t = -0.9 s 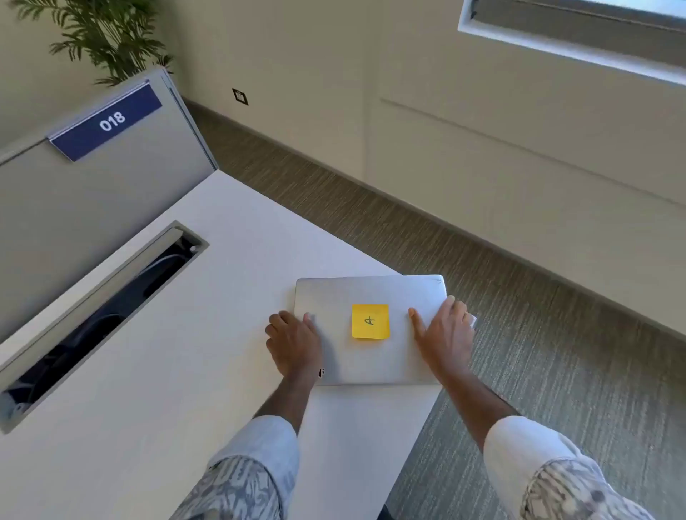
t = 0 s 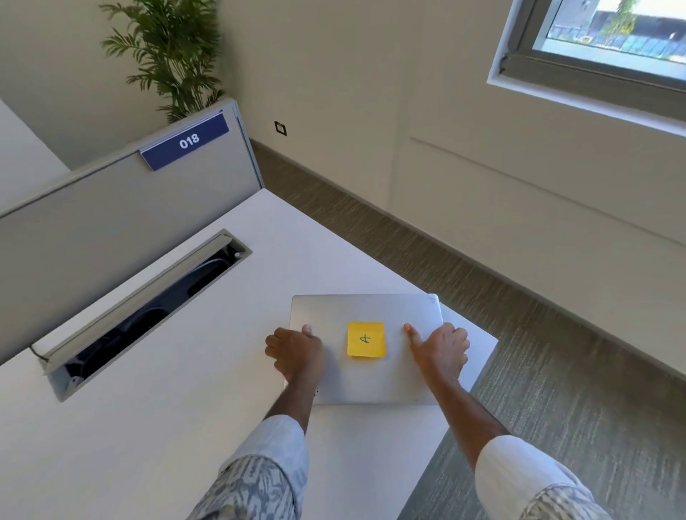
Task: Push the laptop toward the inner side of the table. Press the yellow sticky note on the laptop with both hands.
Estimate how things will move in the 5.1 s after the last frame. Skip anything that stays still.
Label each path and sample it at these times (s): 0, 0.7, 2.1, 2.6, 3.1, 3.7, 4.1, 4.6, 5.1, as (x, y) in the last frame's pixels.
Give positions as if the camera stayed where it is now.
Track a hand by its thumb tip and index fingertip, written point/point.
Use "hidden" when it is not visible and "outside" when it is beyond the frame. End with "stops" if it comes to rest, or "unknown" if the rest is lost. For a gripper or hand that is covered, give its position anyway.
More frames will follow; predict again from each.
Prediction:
silver laptop with yellow sticky note: (367, 346) (214, 423) outside outside outside outside outside outside outside
left hand: (304, 329)/(283, 338) (127, 425)/(106, 444) outside outside outside outside outside outside outside
right hand: (410, 325)/(443, 336) (262, 381)/(304, 381) (109, 483)/(161, 462) (111, 484)/(162, 462) (79, 510)/(110, 450) outside/(63, 487) outside/(121, 463) (117, 489)/(166, 453) (121, 485)/(165, 459)

